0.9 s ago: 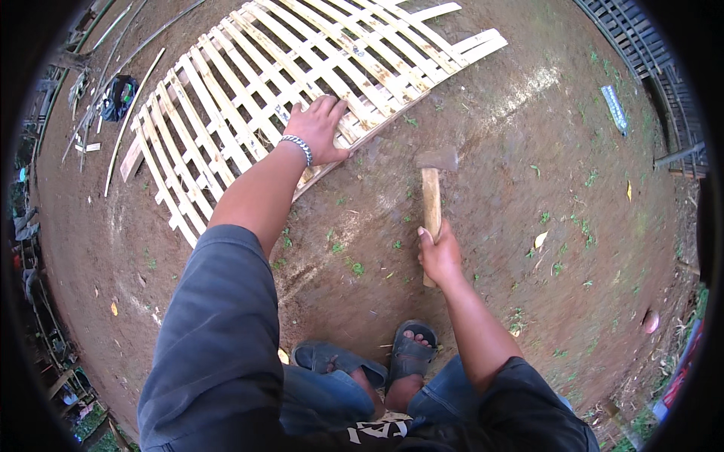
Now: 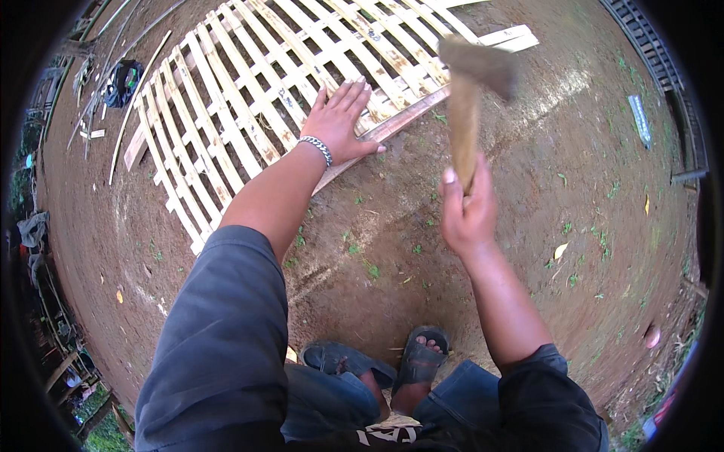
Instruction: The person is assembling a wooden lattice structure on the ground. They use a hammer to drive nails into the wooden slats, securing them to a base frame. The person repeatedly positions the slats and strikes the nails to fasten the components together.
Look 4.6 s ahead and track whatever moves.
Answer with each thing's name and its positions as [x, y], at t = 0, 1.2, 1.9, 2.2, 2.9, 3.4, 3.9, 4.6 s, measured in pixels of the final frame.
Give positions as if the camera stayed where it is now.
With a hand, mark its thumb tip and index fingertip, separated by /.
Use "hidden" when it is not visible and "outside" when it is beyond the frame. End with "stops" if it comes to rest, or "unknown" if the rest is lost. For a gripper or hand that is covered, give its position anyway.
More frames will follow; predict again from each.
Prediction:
wooden-handled hatchet-style hammer: [465, 113] [410, 132] [420, 131] [414, 126] [479, 142] [462, 164] [448, 98] [480, 85]
left hand: [379, 146]/[367, 89] [381, 148]/[366, 93] [385, 147]/[372, 92] [384, 147]/[371, 94] [384, 148]/[371, 92] [398, 133]/[382, 73] [401, 133]/[386, 77] unknown
right hand: [446, 176]/[462, 151] [437, 171]/[437, 146] [468, 147]/[455, 133] [469, 145]/[453, 128] [478, 188]/[488, 173] [458, 208]/[472, 184] [458, 150]/[469, 128] [456, 147]/[464, 130]

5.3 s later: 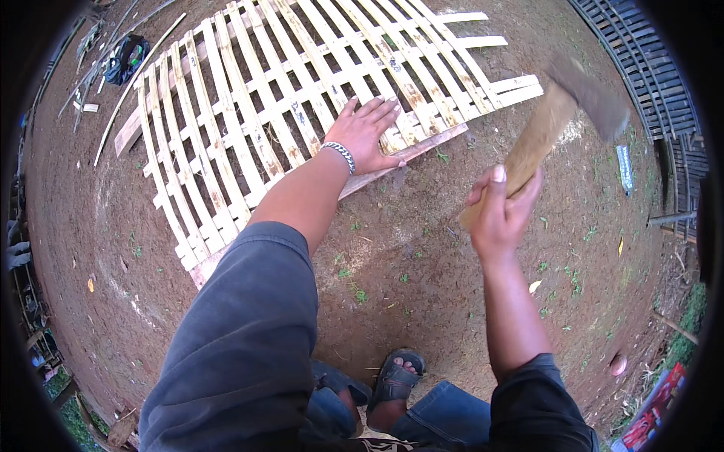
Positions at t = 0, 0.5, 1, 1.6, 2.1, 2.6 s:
wooden-handled hatchet-style hammer: [541, 133] [447, 160] [455, 141] [494, 145] [432, 155] [439, 130]
right hand: [487, 173]/[496, 156] [446, 196]/[455, 183] [443, 198]/[460, 186] [455, 180]/[472, 168] [450, 193]/[460, 177] [470, 173]/[468, 150]

